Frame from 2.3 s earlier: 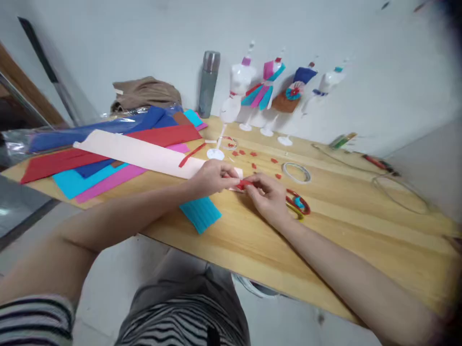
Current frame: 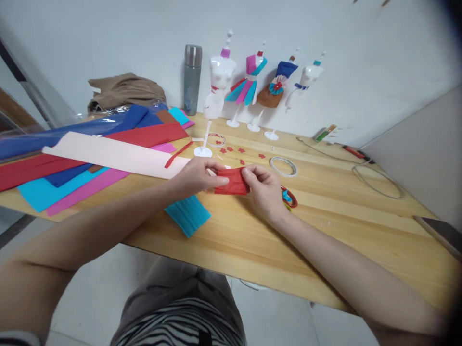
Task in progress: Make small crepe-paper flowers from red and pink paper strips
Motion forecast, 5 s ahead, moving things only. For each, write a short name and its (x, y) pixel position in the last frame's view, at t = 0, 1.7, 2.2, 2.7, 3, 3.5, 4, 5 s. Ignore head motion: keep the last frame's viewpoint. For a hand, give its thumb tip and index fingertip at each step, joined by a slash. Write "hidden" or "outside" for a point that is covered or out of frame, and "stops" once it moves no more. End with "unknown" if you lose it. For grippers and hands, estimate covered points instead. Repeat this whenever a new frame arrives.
small red crepe-paper piece: (232, 182) (227, 179) (226, 179) (226, 176) (226, 178) (227, 177) (228, 170) (233, 159)
left hand: (226, 183)/(225, 177) (220, 167)/(224, 166) (225, 159)/(216, 176) (222, 169)/(220, 176) (223, 164)/(219, 176) (220, 169)/(216, 174) (219, 170)/(218, 170) (223, 167)/(220, 167)
right hand: (241, 169)/(240, 179) (239, 174)/(238, 171) (237, 173)/(239, 175) (237, 175)/(236, 171) (236, 173)/(236, 176) (238, 169)/(240, 177) (236, 170)/(239, 172) (241, 170)/(246, 171)

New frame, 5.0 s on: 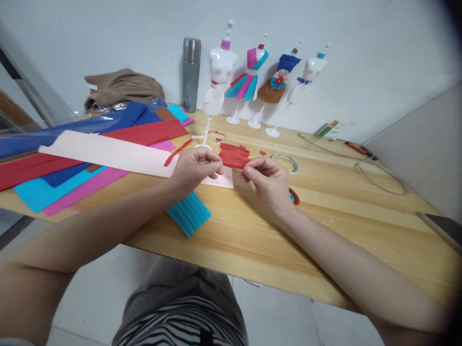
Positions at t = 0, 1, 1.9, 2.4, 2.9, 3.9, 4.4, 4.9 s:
small red crepe-paper piece: (233, 157) (231, 160) (231, 162) (230, 161) (230, 163) (229, 164) stops
right hand: (242, 168)/(247, 169) (238, 171)/(246, 174) (240, 170)/(238, 169) (240, 169)/(243, 168) (239, 170)/(239, 164) (238, 169)/(242, 172) (238, 171)/(242, 174) (238, 171)/(235, 166)

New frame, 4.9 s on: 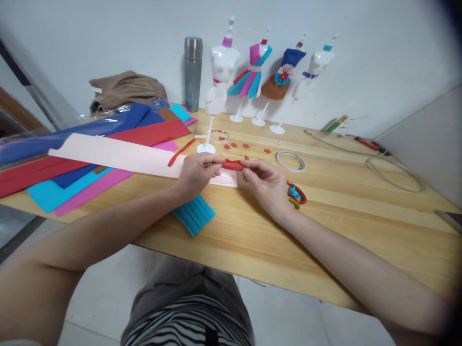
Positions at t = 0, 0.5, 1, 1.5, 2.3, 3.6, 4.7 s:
small red crepe-paper piece: (232, 165) (232, 166) (231, 167) (233, 168) (241, 182) (236, 165) (237, 162)
left hand: (220, 165)/(225, 163) (217, 165)/(224, 167) (221, 167)/(222, 167) (224, 168)/(224, 169) (223, 171)/(229, 176) (218, 161)/(221, 164) (220, 164)/(223, 168)
right hand: (242, 170)/(239, 165) (243, 170)/(240, 168) (242, 171)/(240, 170) (242, 171)/(239, 167) (252, 162)/(235, 170) (237, 176)/(246, 165) (241, 171)/(245, 165)

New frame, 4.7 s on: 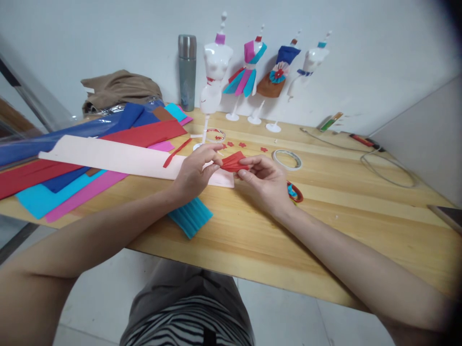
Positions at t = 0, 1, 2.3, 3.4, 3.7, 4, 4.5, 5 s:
small red crepe-paper piece: (233, 162) (232, 164) (230, 165) (228, 166) (228, 166) (228, 167) (228, 170) (220, 182)
left hand: (216, 164)/(219, 168) (216, 164)/(219, 167) (218, 166)/(216, 167) (213, 165)/(221, 166) (211, 165)/(218, 169) (213, 165)/(217, 166) (215, 168)/(221, 163) (202, 181)/(207, 183)
right hand: (237, 171)/(241, 165) (240, 169)/(242, 170) (240, 169)/(242, 169) (240, 170)/(235, 168) (241, 171)/(236, 171) (237, 171)/(239, 171) (238, 171)/(238, 164) (231, 183)/(234, 188)

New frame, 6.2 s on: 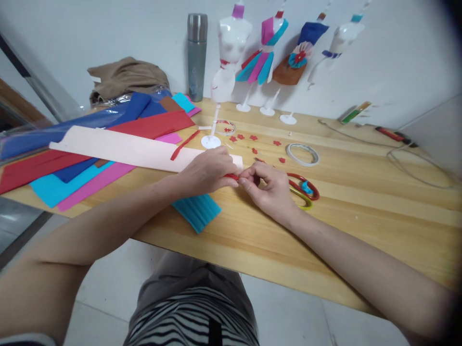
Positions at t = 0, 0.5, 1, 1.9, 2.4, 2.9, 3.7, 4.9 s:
small red crepe-paper piece: (232, 177) (237, 177) (234, 180) (229, 180) (223, 182) (222, 180) (227, 174) (228, 170)
small pale pink crepe-paper piece: (237, 162) (237, 162) (237, 162) (237, 162) (237, 162) (229, 171) (230, 174) (232, 167)
left hand: (236, 182)/(233, 180) (235, 176)/(228, 178) (225, 176)/(227, 182) (224, 176)/(219, 180) (220, 153)/(227, 152) (224, 166)/(232, 167) (229, 174)/(232, 175) (231, 174)/(236, 162)
right hand: (239, 179)/(242, 185) (241, 177)/(243, 183) (239, 179)/(240, 178) (235, 179)/(235, 188) (235, 181)/(232, 185) (233, 180)/(231, 185) (235, 177)/(235, 180) (239, 172)/(237, 174)

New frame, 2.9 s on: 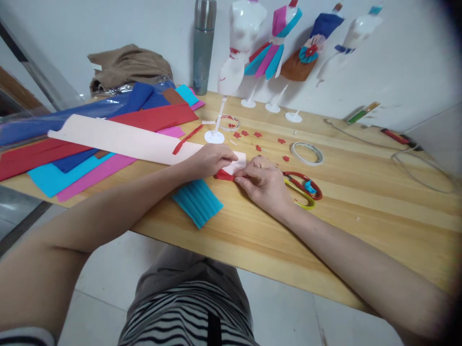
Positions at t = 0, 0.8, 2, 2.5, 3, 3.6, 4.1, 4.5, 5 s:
small red crepe-paper piece: (224, 176) (230, 170) (231, 166) (231, 167) (231, 172) (229, 175) (229, 176) (237, 164) (239, 165)
small pale pink crepe-paper piece: (234, 166) (234, 169) (237, 162) (240, 169) (239, 172) (240, 172) (240, 173) (244, 163) (243, 163)
left hand: (227, 161)/(235, 163) (232, 170)/(235, 171) (234, 170)/(239, 157) (234, 167)/(232, 170) (234, 163)/(231, 174) (232, 166)/(237, 172) (234, 171)/(235, 173) (232, 158)/(236, 162) (235, 165)/(243, 159)
right hand: (236, 176)/(234, 181) (238, 173)/(238, 177) (242, 168)/(241, 170) (236, 173)/(236, 170) (235, 174)/(236, 177) (236, 174)/(237, 179) (236, 174)/(237, 179) (245, 168)/(244, 170) (243, 169)/(244, 174)

